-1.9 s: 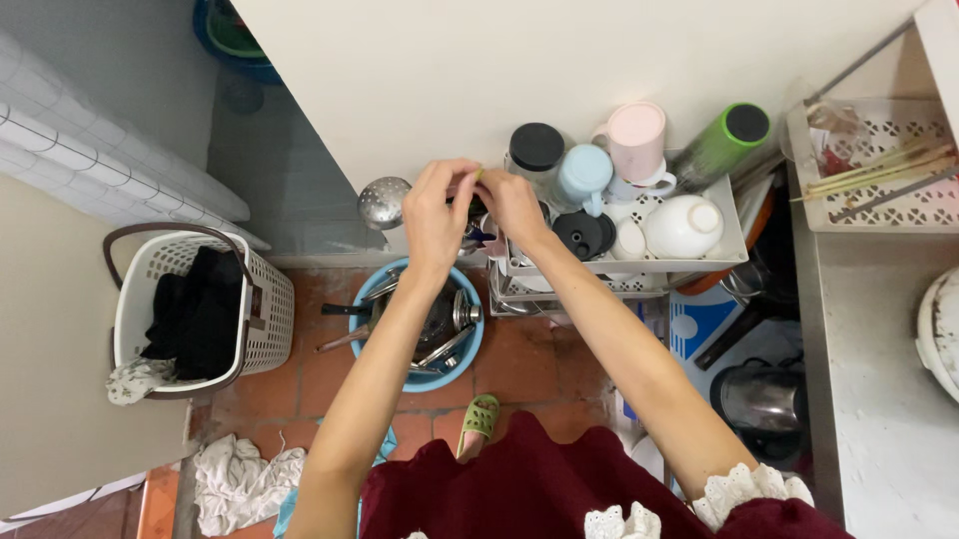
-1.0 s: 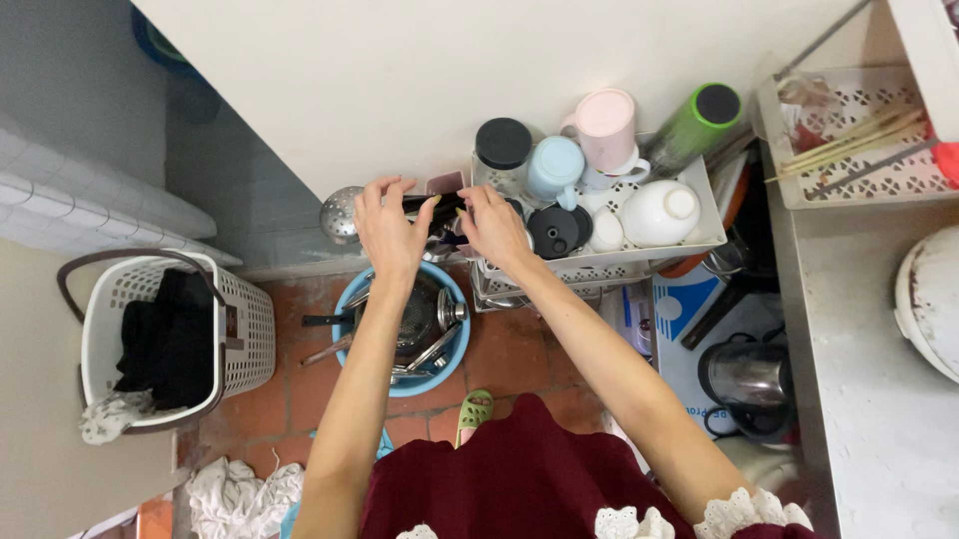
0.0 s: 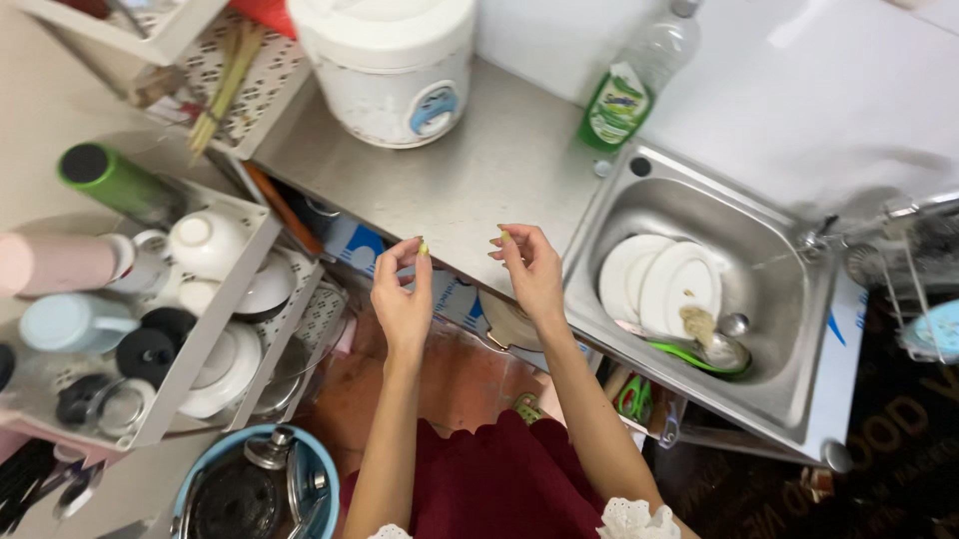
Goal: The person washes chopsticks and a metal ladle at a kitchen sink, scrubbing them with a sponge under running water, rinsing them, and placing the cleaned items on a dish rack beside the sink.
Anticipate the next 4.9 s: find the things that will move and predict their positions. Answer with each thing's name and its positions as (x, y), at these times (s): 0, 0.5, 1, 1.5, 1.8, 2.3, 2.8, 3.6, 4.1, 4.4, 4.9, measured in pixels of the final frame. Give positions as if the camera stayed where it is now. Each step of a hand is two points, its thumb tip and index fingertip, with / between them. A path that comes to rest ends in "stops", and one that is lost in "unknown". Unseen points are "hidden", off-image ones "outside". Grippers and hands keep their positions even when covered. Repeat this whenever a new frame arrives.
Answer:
beige scrubbing sponge: (697, 322) (697, 322) (709, 321) (756, 309) (776, 311) (763, 310) (769, 315) (760, 255) (756, 253) (759, 251) (764, 246)
large steel ladle: (725, 352) (725, 352) (731, 350) (737, 347) (734, 347) (735, 349) (731, 346) (741, 280) (745, 268) (780, 263) (785, 268)
left hand: (423, 253)/(416, 241) (670, 246)/(663, 238) (754, 299)/(748, 293) (714, 350)/(711, 335) (717, 343)/(711, 329) (717, 336)/(711, 325) (716, 339)/(714, 324) (770, 274)/(771, 283) (783, 264)/(783, 271) (784, 273)/(784, 283) (790, 274)/(789, 284)
right hand: (506, 239)/(504, 230) (719, 270)/(722, 264) (761, 325)/(776, 302) (809, 308)/(827, 294) (830, 309)/(846, 298) (817, 309)/(832, 298) (824, 315)/(837, 304) (818, 241)/(840, 239) (822, 228)/(829, 227) (840, 226)/(826, 232) (825, 222)/(816, 237)

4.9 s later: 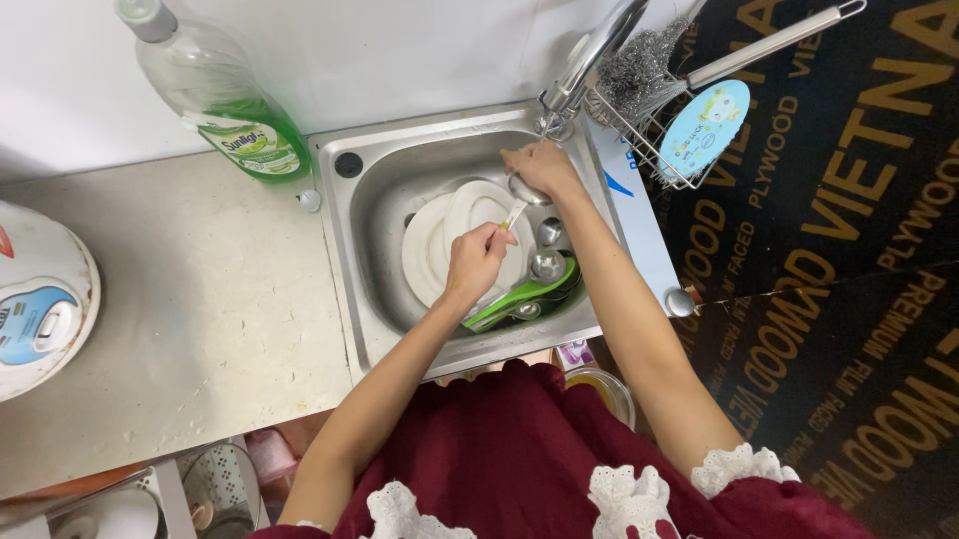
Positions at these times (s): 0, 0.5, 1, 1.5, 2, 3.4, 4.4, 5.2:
beige scrubbing sponge: (508, 169) (512, 159) (513, 189) (514, 185) (511, 184) (532, 177) (504, 238) (530, 238)
large steel ladle: (523, 195) (500, 194) (502, 201) (507, 203) (498, 192) (522, 173) (485, 138) (510, 142)
left hand: (501, 235)/(510, 241) (489, 229)/(498, 244) (503, 222)/(493, 236) (510, 229)/(498, 243) (494, 220)/(485, 238) (515, 165)/(515, 166) (484, 120)/(482, 132) (528, 130)/(538, 155)
right hand: (504, 154)/(512, 167) (496, 155)/(502, 164) (518, 195)/(518, 172) (521, 194)/(525, 176) (512, 197)/(514, 176) (515, 171)/(513, 187) (493, 237)/(505, 242) (512, 239)/(513, 250)

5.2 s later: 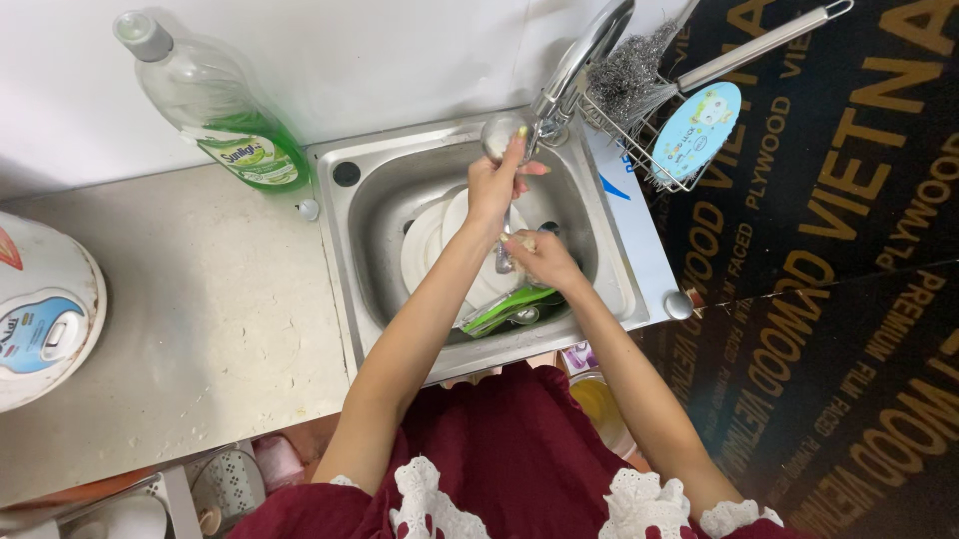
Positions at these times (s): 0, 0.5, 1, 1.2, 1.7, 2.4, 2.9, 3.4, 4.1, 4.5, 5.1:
beige scrubbing sponge: (526, 241) (507, 273) stops
large steel ladle: (503, 147) (525, 173) (503, 183) (512, 186) (507, 197) (422, 147) (412, 155) (390, 213) (373, 257) (307, 316) outside
left hand: (521, 134)/(532, 158) (495, 141)/(518, 197) (472, 159)/(510, 189) (502, 213)/(513, 217) (503, 234)/(517, 234) (449, 181)/(456, 166) (451, 183)/(438, 174) (366, 192)/(377, 182) (367, 228)/(360, 204) (291, 290)/(300, 263) outside
right hand: (509, 242)/(510, 253) (535, 205)/(523, 202) (523, 169)/(527, 164) (531, 164)/(533, 164) (511, 184)/(520, 191) (462, 237)/(468, 216) (454, 225)/(457, 220) (446, 254)/(443, 246) (459, 258)/(457, 235) (390, 308)/(385, 294) outside

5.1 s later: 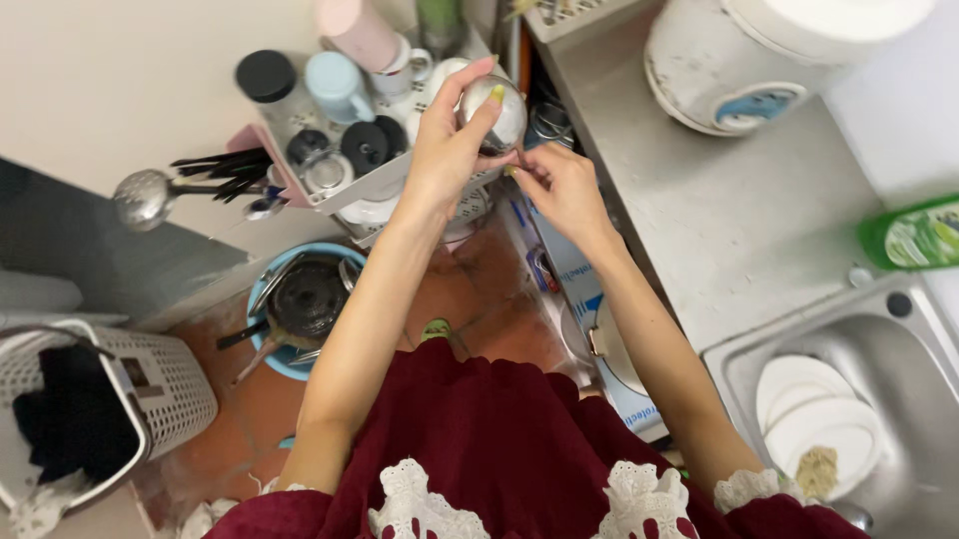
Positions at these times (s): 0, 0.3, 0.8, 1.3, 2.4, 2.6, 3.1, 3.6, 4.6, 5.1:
beige scrubbing sponge: (815, 472) (815, 472) (815, 472) (815, 472) (815, 472) (815, 472) (815, 472) (815, 472) (815, 472) (788, 500)
large steel ladle: (493, 118) (266, 102) (145, 173) (182, 190) (229, 173) (236, 176) (220, 174) (220, 174) hidden hidden
left hand: (496, 101)/(493, 62) (235, 72)/(248, 51) (130, 169)/(132, 154) (172, 183)/(183, 185) (244, 180)/(258, 195) (259, 180)/(276, 198) (292, 123)/(304, 128) (514, 153)/(517, 150) (826, 471)/(803, 438) (828, 482)/(819, 418)
right hand: (516, 173)/(521, 162) (318, 154)/(327, 146) (205, 179)/(199, 169) (229, 191)/(226, 184) (263, 173)/(252, 158) (261, 162)/(253, 147) (337, 124)/(337, 114) (558, 194)/(560, 186) (772, 524)/(833, 535) outside

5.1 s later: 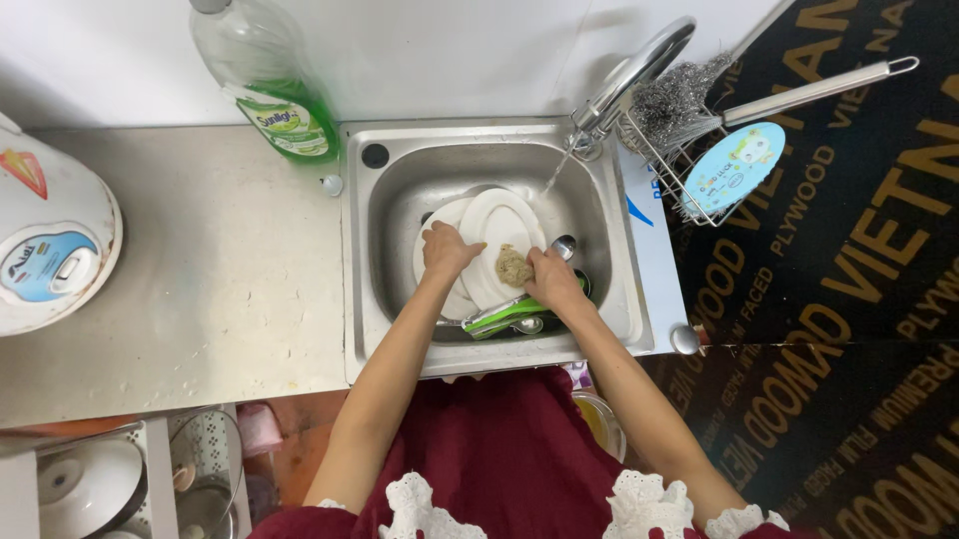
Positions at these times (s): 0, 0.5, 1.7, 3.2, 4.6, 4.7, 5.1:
beige scrubbing sponge: (512, 266) (556, 225) (578, 232) (514, 195) (522, 196) (525, 187) (539, 182)
small steel ladle with a hole in its handle: (553, 285) (553, 285) (552, 286) hidden (521, 191) (519, 204) (523, 198)
left hand: (485, 249)/(436, 230) (482, 246)/(451, 236) (526, 285)/(528, 276) (508, 221)/(511, 233) (509, 194)/(512, 229) stops
right hand: (530, 282)/(532, 262) (574, 236)/(574, 220) (601, 237)/(590, 219) (518, 194)/(512, 173) (529, 194)/(535, 185) (531, 186)/(539, 177) (548, 179)/(561, 169)

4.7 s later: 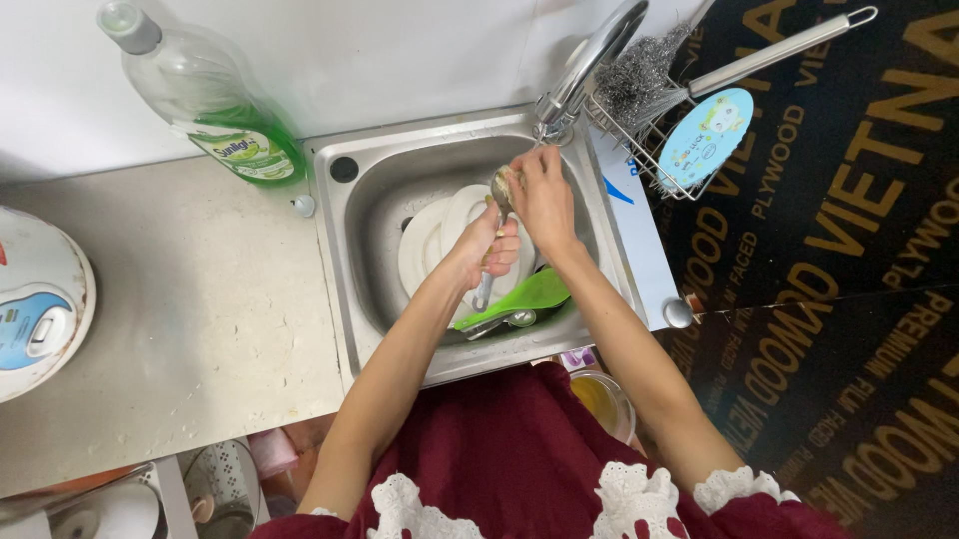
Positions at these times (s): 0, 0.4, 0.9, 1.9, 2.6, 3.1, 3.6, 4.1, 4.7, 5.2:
beige scrubbing sponge: (503, 183) (517, 175) (556, 166) (502, 232) (516, 257) (533, 266) stops
small steel ladle with a hole in its handle: (502, 198) (504, 192) (522, 190) (498, 180) (459, 141) (522, 169) (526, 178) (522, 173) (494, 192) (492, 169)
left hand: (493, 193)/(499, 232) (491, 192)/(497, 232) (512, 198)/(526, 236) (488, 181)/(499, 193) (456, 129)/(468, 135) (520, 144)/(533, 171) (487, 145)/(534, 191) (517, 189)/(522, 188) (497, 206)/(500, 206) (502, 176)/(503, 170)
right hand: (509, 181)/(516, 171) (526, 171)/(538, 160) (538, 156)/(524, 168) (506, 192)/(494, 231) (503, 257)/(508, 282) (539, 210)/(540, 208) (530, 175)/(527, 180) (556, 153)/(543, 172) (517, 197)/(520, 177) (537, 132)/(551, 84)

